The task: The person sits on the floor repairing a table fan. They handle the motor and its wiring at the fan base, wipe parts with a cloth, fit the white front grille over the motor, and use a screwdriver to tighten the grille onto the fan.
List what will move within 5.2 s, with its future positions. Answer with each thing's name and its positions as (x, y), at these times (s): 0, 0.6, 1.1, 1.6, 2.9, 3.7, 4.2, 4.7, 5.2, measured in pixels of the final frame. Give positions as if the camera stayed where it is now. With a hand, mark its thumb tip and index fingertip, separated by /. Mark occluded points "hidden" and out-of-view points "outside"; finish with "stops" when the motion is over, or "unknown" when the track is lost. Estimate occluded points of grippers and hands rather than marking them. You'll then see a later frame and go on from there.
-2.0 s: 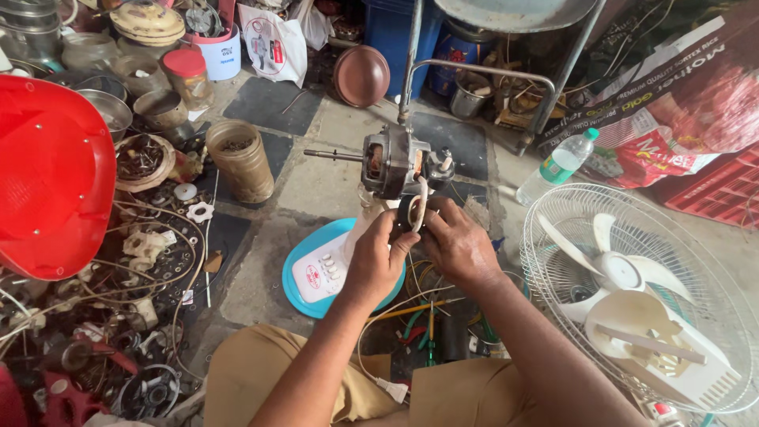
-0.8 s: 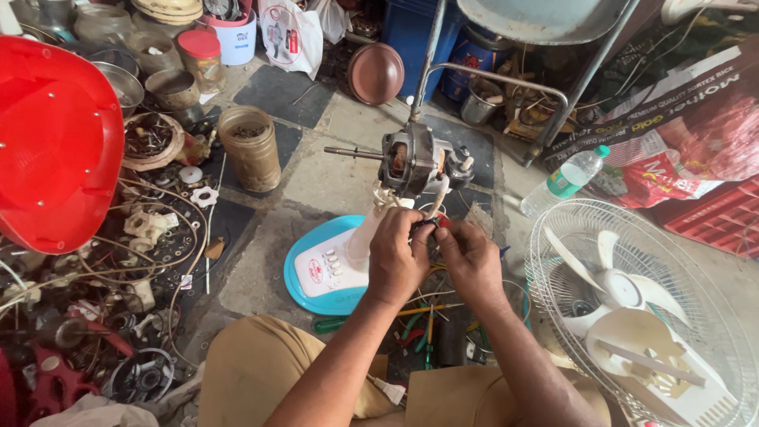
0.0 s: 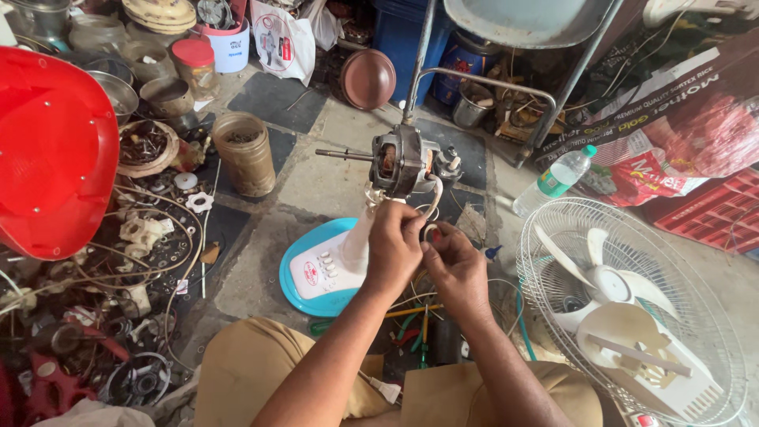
black electrical tape roll: (432, 235) (412, 226) (389, 215) (402, 167) hidden (454, 176) (444, 175) (433, 134) (430, 110)
left hand: (419, 219)/(413, 219) (424, 237)/(414, 230) (385, 215)/(392, 224) (398, 155)/(397, 160) (408, 153)/(423, 137) (443, 140)/(435, 138) (449, 182)/(445, 192) (416, 125)/(425, 135) (423, 103)/(426, 115)
right hand: (425, 248)/(430, 250) (412, 201)/(414, 204) (416, 192)/(420, 192) (418, 182)/(419, 181) (439, 177)/(443, 172) (453, 150)/(450, 151) (448, 150)/(448, 153) (456, 141)/(462, 137) (446, 138)/(449, 124)

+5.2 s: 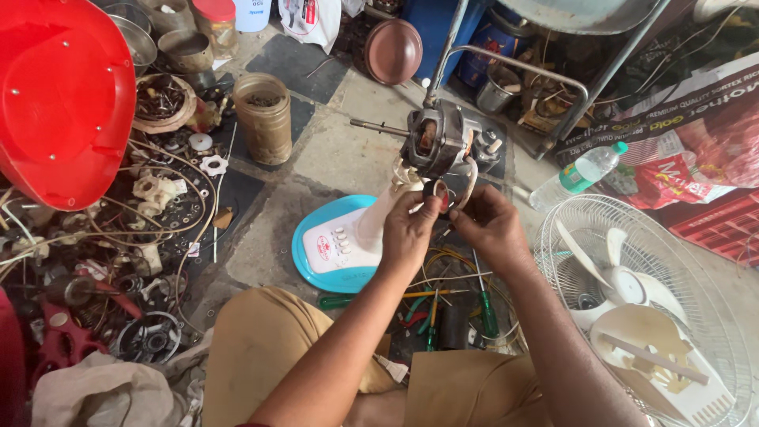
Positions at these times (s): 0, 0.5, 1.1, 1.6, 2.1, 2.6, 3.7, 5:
black electrical tape roll: (441, 197) (436, 187) (440, 187) (411, 213) (416, 193) (427, 210) (430, 217) (387, 188)
left hand: (436, 195)/(438, 197) (440, 199)/(432, 200) (428, 215)/(435, 198) (395, 219)/(393, 215) (417, 188)/(412, 176) (417, 206)/(418, 187) (407, 210)/(406, 198) (384, 211)/(387, 198)
right hand: (453, 215)/(457, 202) (441, 220)/(444, 198) (435, 197)/(436, 193) (431, 199)/(431, 196) (429, 212)/(437, 204) (424, 220)/(425, 194) (447, 222)/(436, 220) (372, 192)/(394, 190)

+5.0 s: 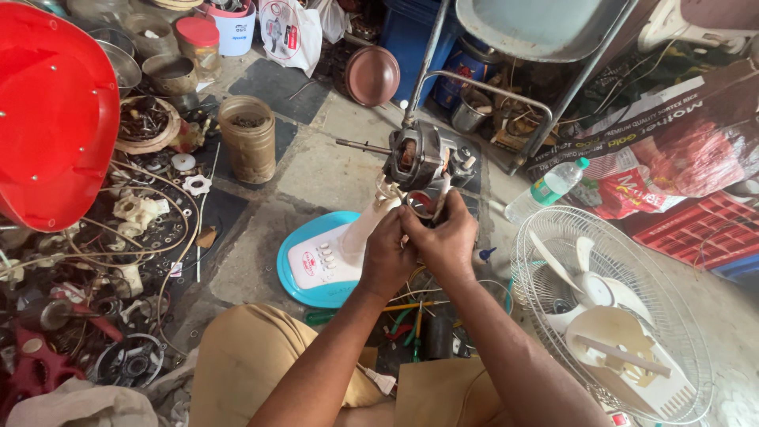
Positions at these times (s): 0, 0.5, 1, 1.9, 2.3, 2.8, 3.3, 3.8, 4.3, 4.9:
black electrical tape roll: (420, 205) (419, 201) (427, 213) (445, 234) hidden hidden hidden (350, 405) stops
left hand: (418, 229)/(421, 216) (411, 227)/(415, 218) (420, 227)/(416, 215) (432, 225)/(435, 220) (427, 216)/(425, 216) (431, 241)/(416, 238) (420, 240)/(407, 229) (398, 227)/(392, 229) (396, 254)/(395, 252) (388, 264)/(386, 265)
right hand: (405, 211)/(425, 207) (398, 211)/(420, 203) (437, 214)/(435, 205) (428, 235)/(444, 203) (434, 228)/(430, 226) (380, 426)/(381, 419) (368, 423)/(364, 400) (379, 381)/(377, 358) (378, 356)/(377, 345) (390, 384)/(389, 372)

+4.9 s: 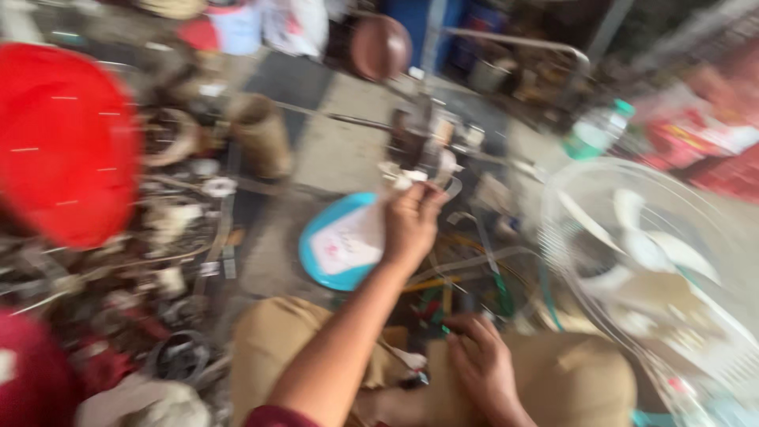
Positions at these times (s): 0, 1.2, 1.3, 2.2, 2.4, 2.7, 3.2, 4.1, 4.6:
round white plastic grille: hidden (757, 270) outside (411, 216) (385, 217) (383, 231) (394, 231) (338, 256) (361, 236)
beige wiping cloth: (136, 403) (136, 403) (136, 403) (136, 403) (136, 403) (136, 403) (92, 397) (278, 317) (253, 358)
left hand: (441, 192)/(438, 194) (474, 269)/(480, 258) (478, 266)/(483, 254) (366, 190)/(422, 180) (368, 206)/(409, 192) (381, 225)/(400, 216) (74, 364)/(52, 342) (327, 278)/(294, 234) (322, 331)/(300, 277)
right hand: (456, 337)/(454, 323) outside outside (442, 265)/(445, 252) (411, 272)/(404, 253) (400, 295)/(422, 236) (444, 204)/(389, 206) (372, 256)/(325, 255) (416, 211)/(342, 204)

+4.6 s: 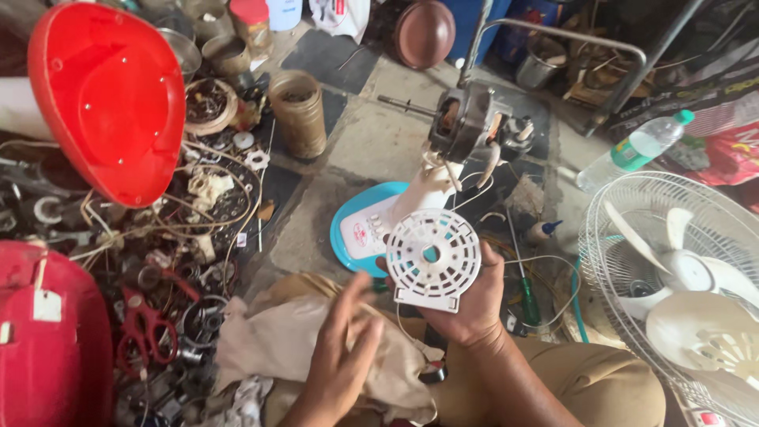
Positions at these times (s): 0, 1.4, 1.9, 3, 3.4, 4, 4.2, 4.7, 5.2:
table fan with blue base and exposed motor: (428, 187) (428, 187) (428, 187) (407, 191) (380, 169) (371, 194) (349, 187) stops
round white plastic grille: (433, 255) (383, 199) (390, 206) (466, 330) (473, 310) (414, 166) (380, 153) (378, 139) (370, 147)
beige wiping cloth: (320, 350) (320, 350) (320, 350) (320, 350) (320, 350) (320, 350) (320, 350) (320, 350) (331, 425)
left hand: (386, 333)/(368, 282) (387, 228)/(380, 203) (390, 227)/(382, 196) (438, 163)/(447, 132) (423, 115)/(398, 92) (402, 129)/(380, 99) (367, 153)/(358, 128) (364, 263)/(361, 249) outside
right hand: (485, 238)/(414, 222) (402, 217)/(411, 171) (409, 218)/(420, 176) (481, 336)/(488, 304) (489, 321)/(499, 295) (460, 176)/(466, 148) (421, 145)/(423, 123) (429, 146)/(439, 121) (324, 396)/(310, 364)

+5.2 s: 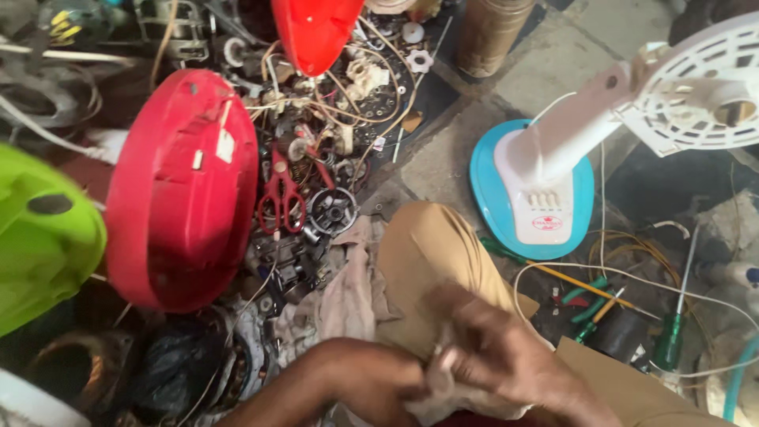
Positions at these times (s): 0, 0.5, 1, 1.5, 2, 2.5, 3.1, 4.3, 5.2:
round white plastic grille: (715, 93) (715, 93) (715, 93) (715, 93) (715, 93) (715, 93) (715, 93) (715, 93) (660, 135)
beige wiping cloth: (445, 385) (426, 387) (469, 392) (469, 392) (469, 392) (469, 392) (469, 392) (469, 392) hidden
screwdriver with green handle and yellow shaft: (596, 318) (596, 318) (596, 318) (596, 318) (596, 318) (582, 307) (658, 333) (615, 319) (693, 267)
left hand: (412, 421)/(403, 397) (360, 318)/(359, 310) (396, 298)/(395, 250) (410, 243)/(414, 237) (440, 214)/(441, 202) (395, 151)/(394, 151) (635, 211)/(639, 225) (636, 238)/(638, 245) (637, 119)/(624, 71)
right hand: (452, 359)/(441, 317) (571, 407)/(566, 380) (607, 405)/(604, 387) (613, 385)/(615, 366) (626, 334)/(646, 327) (557, 318)/(599, 312) (670, 396)/(695, 372) (631, 371)/(625, 342) (681, 331)/(711, 300)

